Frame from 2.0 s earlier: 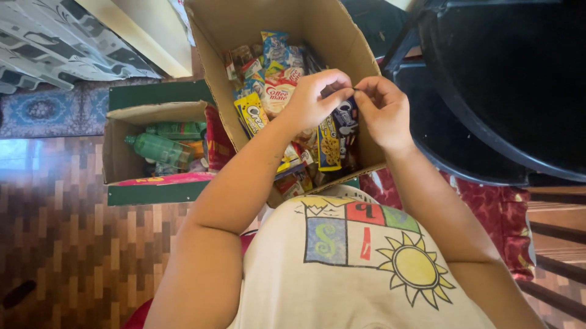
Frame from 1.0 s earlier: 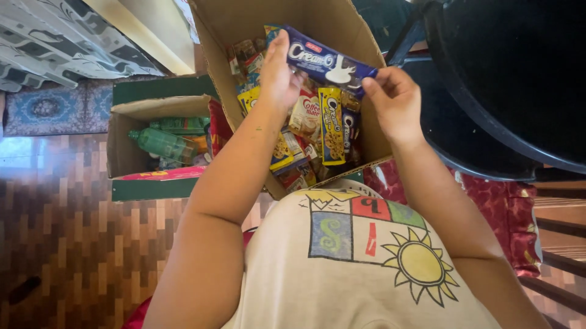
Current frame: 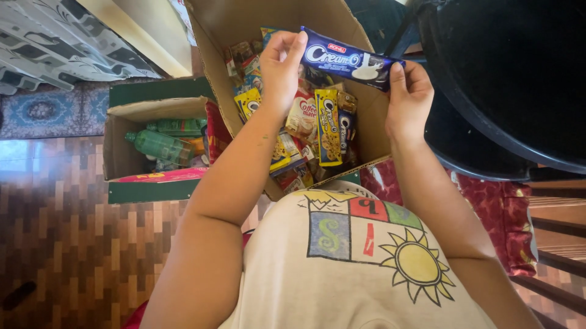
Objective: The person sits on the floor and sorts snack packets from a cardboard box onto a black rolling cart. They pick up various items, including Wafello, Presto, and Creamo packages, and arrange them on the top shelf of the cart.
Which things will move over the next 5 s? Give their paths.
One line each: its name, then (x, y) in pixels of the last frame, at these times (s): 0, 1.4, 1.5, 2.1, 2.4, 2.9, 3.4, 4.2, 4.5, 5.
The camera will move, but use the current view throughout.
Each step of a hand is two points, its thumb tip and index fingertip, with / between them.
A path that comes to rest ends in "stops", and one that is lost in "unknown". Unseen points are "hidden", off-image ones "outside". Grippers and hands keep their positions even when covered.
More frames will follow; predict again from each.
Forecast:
blue Cream-O cookie packet: (348, 60) (359, 74) (359, 74) (364, 74) (361, 70) (361, 69) (423, 44) hidden hidden hidden
left hand: (303, 38)/(303, 45) (316, 45)/(314, 60) (317, 47)/(315, 60) (320, 46)/(317, 60) (315, 41)/(313, 58) (315, 41)/(312, 55) (361, 41)/(361, 41) unknown
right hand: (398, 65)/(391, 69) (416, 61)/(407, 72) (415, 60)/(406, 73) (425, 61)/(415, 75) (412, 62)/(408, 63) (406, 69)/(409, 61) (488, 25)/(493, 24) unknown

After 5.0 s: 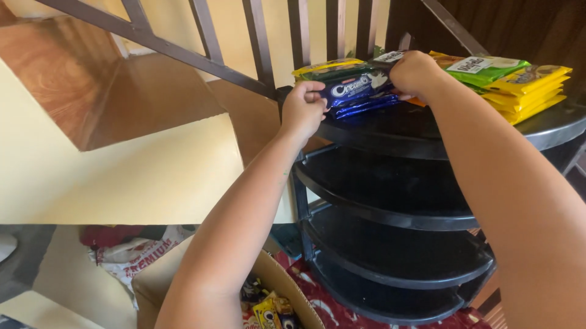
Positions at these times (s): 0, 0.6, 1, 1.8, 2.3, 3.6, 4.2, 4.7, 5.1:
blue Cream-O cookie packet: (277, 309) (277, 309) (277, 309) (277, 309) (277, 309) (277, 309) (277, 309) (276, 318) (250, 293)
left hand: (325, 102)/(324, 87) (322, 114)/(327, 94) (332, 137)/(348, 94) (316, 133)/(329, 97) (274, 166)/(279, 136) (269, 301)/(275, 279) outside/(293, 313) (275, 308)/(277, 303) (290, 278)/(285, 268)
right hand: (396, 72)/(392, 77) (402, 81)/(392, 79) (392, 85)/(385, 82) (362, 73)/(361, 66) (319, 126)/(315, 122) (282, 285)/(279, 282) (303, 298)/(303, 283) (299, 296)/(296, 293) (285, 272)/(283, 263)

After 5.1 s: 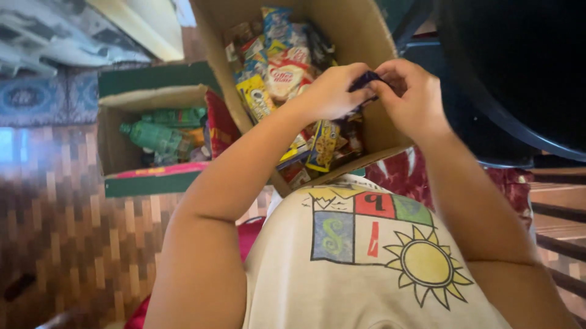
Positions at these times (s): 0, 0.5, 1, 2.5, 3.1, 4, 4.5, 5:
blue Cream-O cookie packet: (359, 94) (363, 108) (382, 96) (379, 62) (416, 89) (473, 166) (471, 165) (491, 164)
left hand: (372, 97)/(369, 82) (380, 82)/(375, 81) (364, 113)/(365, 104) (382, 64)/(385, 55) (375, 59)/(379, 65) (435, 121)/(439, 132) (446, 124)/(446, 134) (465, 125)/(466, 134)
right hand: (372, 87)/(377, 74) (389, 85)/(391, 82) (432, 71)/(430, 73) (415, 88)/(405, 83) (483, 93)/(467, 98) (536, 195)/(526, 201) (544, 190)/(530, 188) (563, 196)/(548, 190)

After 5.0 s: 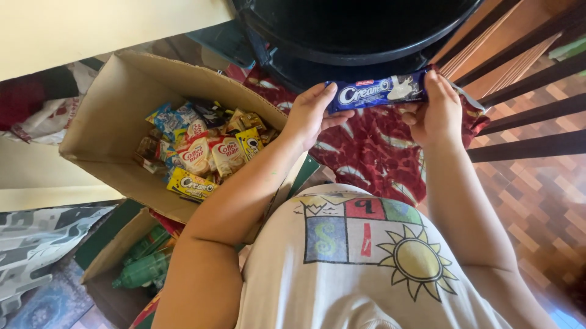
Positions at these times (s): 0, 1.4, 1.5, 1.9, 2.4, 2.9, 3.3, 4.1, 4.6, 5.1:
blue Cream-O cookie packet: (377, 91) outside outside outside outside outside outside outside hidden hidden
left hand: (332, 85)/(342, 88) outside outside outside outside outside outside outside (233, 68)/(215, 20) (253, 145)/(249, 126)
right hand: (434, 73)/(422, 78) outside outside outside outside outside outside outside (251, 13)/(235, 6) (252, 130)/(243, 126)

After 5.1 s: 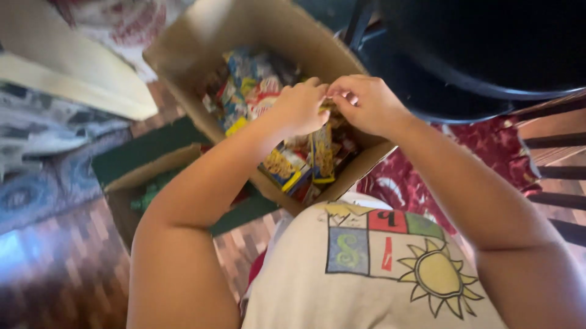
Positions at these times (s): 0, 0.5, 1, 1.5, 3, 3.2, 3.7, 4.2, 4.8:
blue Cream-O cookie packet: hidden hidden hidden (309, 101) (450, 124) (451, 128) (484, 148) (510, 183) (520, 191)
left hand: (325, 111)/(329, 92) (300, 143)/(311, 126) (295, 90)/(302, 81) (301, 101)/(306, 95) (407, 99)/(405, 100) (413, 96)/(412, 102) (461, 115)/(450, 122) (482, 150)/(481, 148) (497, 157)/(483, 159)
right hand: (339, 96)/(332, 89) (331, 149)/(334, 137) (314, 108)/(312, 101) (312, 110)/(304, 105) (495, 137)/(494, 137) (495, 144)/(491, 145) (527, 164)/(518, 167) (553, 210)/(541, 209) (558, 217)/(556, 215)

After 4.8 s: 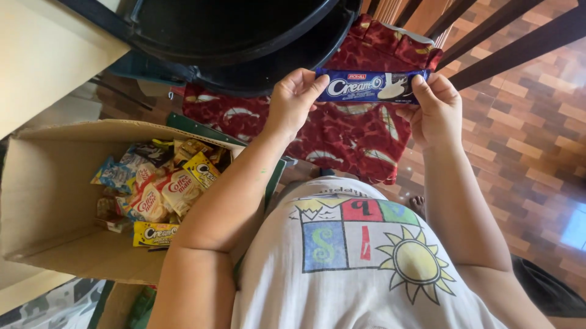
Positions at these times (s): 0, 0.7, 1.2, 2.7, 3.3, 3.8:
blue Cream-O cookie packet: (371, 87) (356, 89) (352, 88) (347, 75) stops
left hand: (328, 78)/(322, 88) (310, 73)/(315, 90) (309, 74)/(310, 89) (295, 60)/(300, 77) (304, 79)/(303, 84) (297, 80)/(295, 86)
right hand: (418, 79)/(414, 79) (409, 63)/(398, 78) (411, 61)/(398, 70) (396, 70)/(399, 77) (399, 75)/(402, 72) (406, 67)/(401, 75)

